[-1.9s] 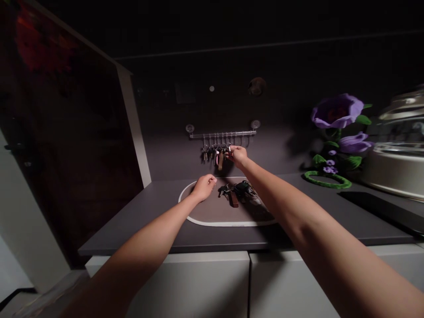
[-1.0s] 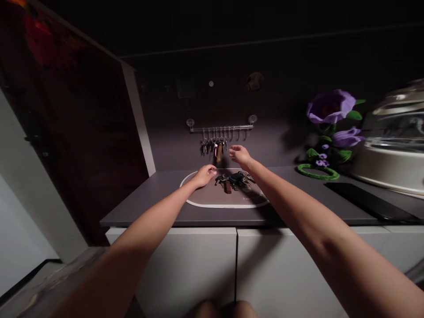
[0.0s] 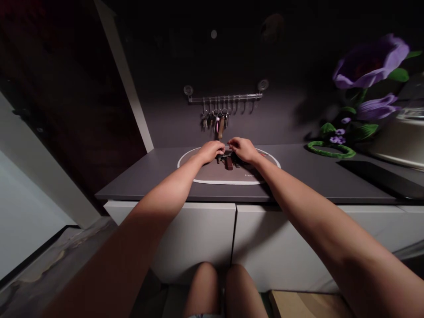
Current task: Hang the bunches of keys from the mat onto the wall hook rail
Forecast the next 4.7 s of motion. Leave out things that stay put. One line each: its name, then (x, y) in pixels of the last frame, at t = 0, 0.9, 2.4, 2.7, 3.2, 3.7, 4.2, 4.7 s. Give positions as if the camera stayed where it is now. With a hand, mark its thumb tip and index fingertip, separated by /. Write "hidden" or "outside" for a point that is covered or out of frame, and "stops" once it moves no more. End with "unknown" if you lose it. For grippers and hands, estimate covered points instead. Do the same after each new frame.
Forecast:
key bunch with dark brown fob: (227, 161) (222, 154) (220, 148) (223, 151) (227, 149) (231, 128) (233, 119) (233, 126)
left hand: (222, 153)/(224, 154) (217, 142)/(219, 145) (217, 125)/(217, 131) (223, 130)/(222, 134) (220, 133)/(221, 135) (220, 138)/(222, 143) stops
right hand: (230, 147)/(226, 144) (227, 146)/(224, 145) (224, 142)/(223, 141) (224, 138)/(224, 138) (229, 136)/(231, 137) (235, 110)/(237, 115) (236, 106)/(237, 108) (236, 112)/(236, 114)

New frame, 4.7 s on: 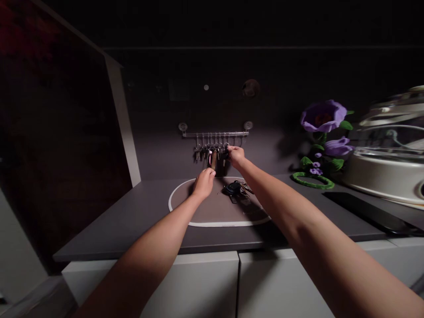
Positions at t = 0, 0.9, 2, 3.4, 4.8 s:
small metal key bunch: (235, 191) (235, 191) hidden (221, 180) (229, 177)
left hand: (213, 173)/(216, 176) (220, 184)/(223, 182) (215, 189)/(217, 193) (209, 169)/(211, 170) (223, 181)/(223, 185)
right hand: (226, 146)/(226, 148) (225, 154)/(226, 149) (231, 178)/(225, 174) (221, 174)/(219, 172) (232, 163)/(231, 168)

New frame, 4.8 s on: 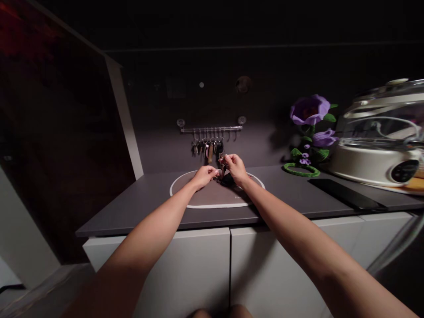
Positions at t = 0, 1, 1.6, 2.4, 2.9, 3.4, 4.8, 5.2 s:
small metal key bunch: (223, 166) (230, 145) (226, 143) (226, 148) stops
key bunch with black and green fob: (227, 180) (227, 180) (227, 180) (227, 180) (227, 180) (227, 180) (227, 176) (224, 172)
left hand: (218, 171)/(219, 174) (216, 169)/(218, 173) (216, 168)/(217, 173) (213, 169)/(215, 174) (214, 171)/(217, 172) (227, 168)/(227, 165) (227, 167)/(227, 171) (222, 161)/(223, 162)
right hand: (226, 154)/(225, 159) (232, 131)/(233, 138) (228, 130)/(228, 136) (229, 139)/(229, 144) (233, 153)/(233, 153) (239, 164)/(237, 161) (237, 170)/(233, 168) (235, 170)/(231, 169)

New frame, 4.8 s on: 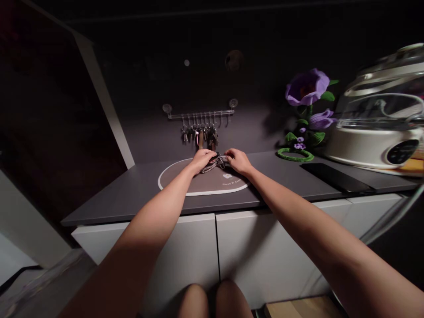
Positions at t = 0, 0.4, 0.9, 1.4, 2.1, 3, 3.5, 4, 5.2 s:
key bunch with black and green fob: (217, 163) (213, 159) (214, 157) (218, 158) (221, 161) (218, 156) (224, 137) (222, 131) (223, 137)
left hand: (217, 154)/(217, 158) (211, 147)/(212, 149) (208, 145)/(211, 146) (214, 151)/(216, 153) (223, 150)/(222, 149) (219, 144)/(218, 144) (215, 145)/(215, 141) (213, 148)/(217, 152) (217, 153)/(219, 155)
right hand: (227, 157)/(224, 155) (225, 157)/(222, 156) (224, 151)/(223, 154) (229, 144)/(228, 149) (226, 146)/(226, 148) (222, 144)/(224, 147) (228, 121)/(228, 127) (225, 117)/(227, 124) (228, 136)/(231, 132)

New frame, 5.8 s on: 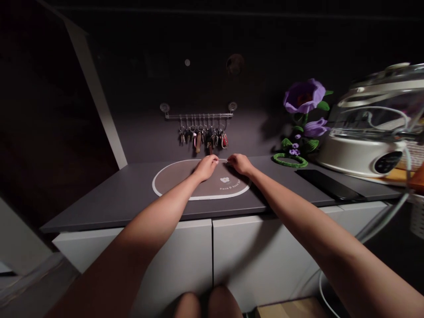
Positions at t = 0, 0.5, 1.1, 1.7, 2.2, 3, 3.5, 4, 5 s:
key with red tag: hidden hidden (221, 165) (218, 162) (224, 149) (231, 129) (230, 133) stops
left hand: (217, 162)/(219, 162) (217, 165)/(219, 164) (217, 164)/(218, 165) (216, 157)/(217, 160) (216, 156)/(217, 159) (216, 157)/(217, 160) (215, 158)/(216, 159) (219, 160)/(214, 146) (196, 173)/(180, 146)
right hand: (230, 161)/(227, 163) (229, 164)/(227, 164) (222, 163)/(224, 165) (220, 157)/(222, 158) (226, 145)/(227, 147) (231, 124)/(231, 124) (230, 132)/(231, 132) unknown

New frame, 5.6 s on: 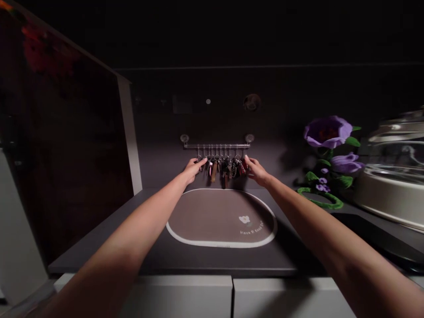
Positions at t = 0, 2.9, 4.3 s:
key bunch with black and green fob: (237, 168) (225, 197) hidden
key with red tag: (244, 165) (233, 193) (243, 208)
key bunch with tan leather strap: (214, 171) (212, 202) hidden
key bunch with pink tag: (210, 168) (206, 195) hidden
right hand: (245, 156)/(245, 159) (227, 183)/(225, 187) (222, 185)/(223, 211)

